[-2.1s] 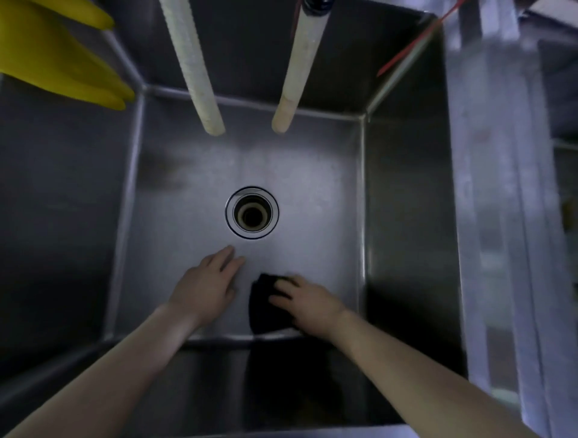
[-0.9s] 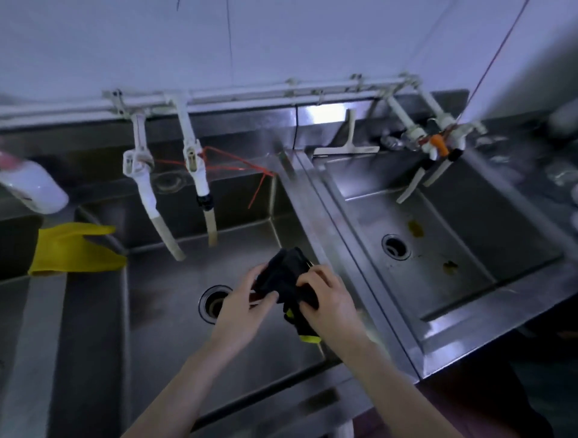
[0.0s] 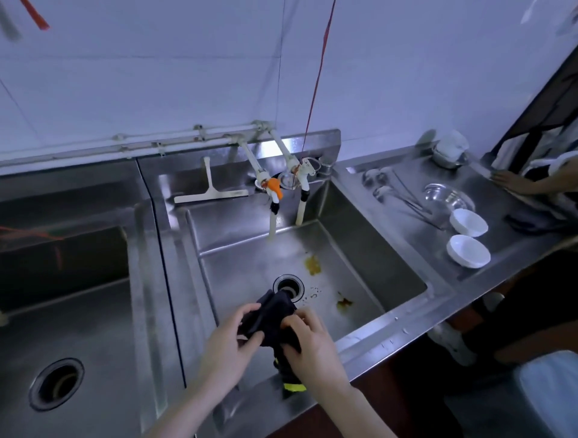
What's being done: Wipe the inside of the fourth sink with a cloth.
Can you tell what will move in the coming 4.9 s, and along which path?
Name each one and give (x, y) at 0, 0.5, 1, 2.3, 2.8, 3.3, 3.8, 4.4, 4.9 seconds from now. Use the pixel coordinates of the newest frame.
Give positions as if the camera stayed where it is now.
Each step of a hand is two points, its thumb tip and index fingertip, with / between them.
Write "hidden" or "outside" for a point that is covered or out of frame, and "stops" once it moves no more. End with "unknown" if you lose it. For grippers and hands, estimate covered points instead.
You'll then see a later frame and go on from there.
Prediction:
black and yellow cloth: (275, 330) (282, 317) (268, 312) (267, 289) (268, 292) (292, 307) (332, 268) (313, 286) (302, 245)
left hand: (264, 333)/(266, 308) (249, 317)/(254, 298) (237, 293)/(245, 279) (239, 326)/(240, 308) (249, 316)/(245, 299) (266, 331)/(266, 310) (282, 315)/(283, 297) (279, 314)/(278, 295) (276, 308)/(276, 290)
right hand: (288, 342)/(283, 326) (290, 318)/(286, 309) (279, 317)/(271, 309) (272, 303)/(263, 285) (272, 307)/(266, 290) (303, 322)/(287, 305) (327, 276)/(331, 263) (319, 301)/(310, 285) (297, 253)/(296, 240)

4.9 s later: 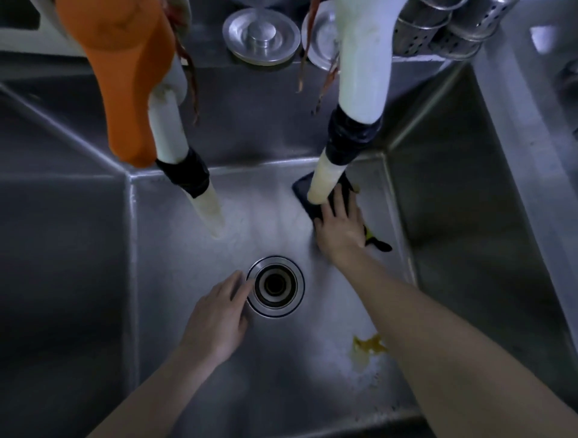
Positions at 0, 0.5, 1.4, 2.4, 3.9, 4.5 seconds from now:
black and yellow cloth: (332, 203) (318, 271) (295, 374) (322, 406) (371, 240) (294, 361)
left hand: (236, 327)/(249, 287) (234, 354)/(247, 307) (238, 386)/(253, 336) (198, 405)/(216, 351) (249, 345)/(269, 305) (242, 376)/(251, 328)
right hand: (318, 218)/(326, 189) (325, 299)/(317, 269) (308, 415)/(295, 381) (328, 425)/(313, 419) (374, 259)/(373, 232) (320, 408)/(295, 372)

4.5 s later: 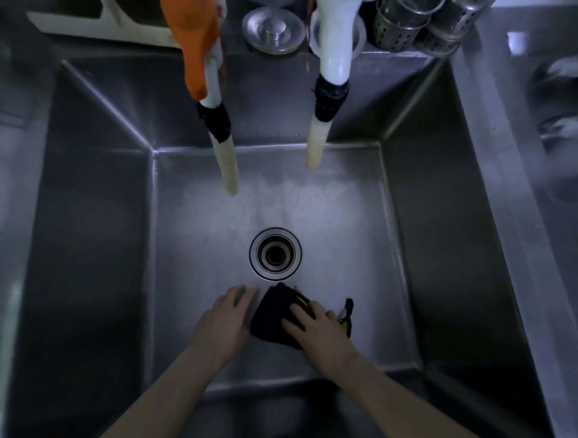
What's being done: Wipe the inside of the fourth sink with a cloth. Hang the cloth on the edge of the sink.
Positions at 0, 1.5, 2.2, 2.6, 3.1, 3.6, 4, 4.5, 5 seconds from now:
black and yellow cloth: (289, 318) hidden hidden hidden hidden hidden outside outside outside

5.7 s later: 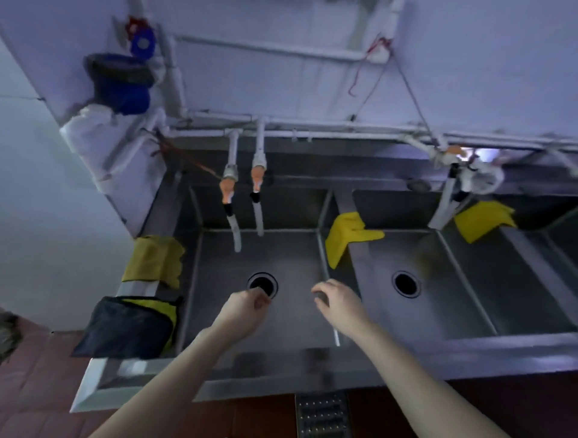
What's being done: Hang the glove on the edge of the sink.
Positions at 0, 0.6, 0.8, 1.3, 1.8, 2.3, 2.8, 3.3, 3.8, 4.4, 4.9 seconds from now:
yellow rubber glove: (346, 234) (346, 234) (346, 234) (345, 237) (346, 247) (317, 273) (198, 305) (141, 294) (149, 287) stops
left hand: (263, 304)/(268, 305) (368, 279)/(369, 277) (358, 253)/(360, 251) (341, 223)/(342, 215) (340, 229)/(341, 222) (304, 263)/(305, 260) (147, 294)/(152, 286) (88, 264)/(107, 262) (133, 299)/(137, 279) (176, 274)/(179, 273) (400, 291)/(395, 287)
right hand: (316, 299)/(312, 293) (420, 275)/(413, 267) (404, 252)/(399, 243) (360, 225)/(359, 205) (366, 234)/(365, 227) (345, 257)/(346, 256) (234, 278)/(221, 275) (171, 265)/(163, 263) (146, 294)/(147, 281) (223, 281)/(225, 277) (488, 337)/(486, 341)

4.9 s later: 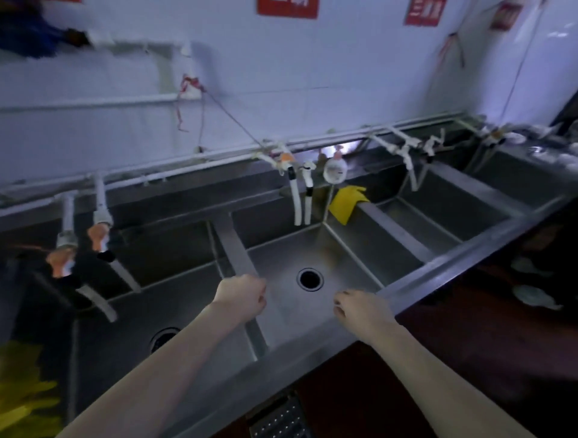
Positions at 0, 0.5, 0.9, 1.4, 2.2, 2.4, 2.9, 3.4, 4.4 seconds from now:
yellow rubber glove: (346, 201) (346, 201) (346, 201) (346, 201) (354, 202) (356, 212) (312, 265) (194, 328) outside
left hand: (260, 295)/(259, 292) (353, 251)/(350, 250) (362, 210)/(358, 212) (356, 207)/(352, 200) (351, 200)/(351, 196) (350, 210)/(351, 208) (305, 266)/(309, 258) (161, 340)/(163, 331) outside
right hand: (336, 303)/(339, 306) (421, 250)/(422, 255) (403, 204)/(400, 205) (378, 200)/(370, 191) (378, 205)/(373, 197) (381, 208)/(375, 201) (340, 242)/(331, 239) (228, 288)/(221, 289) outside

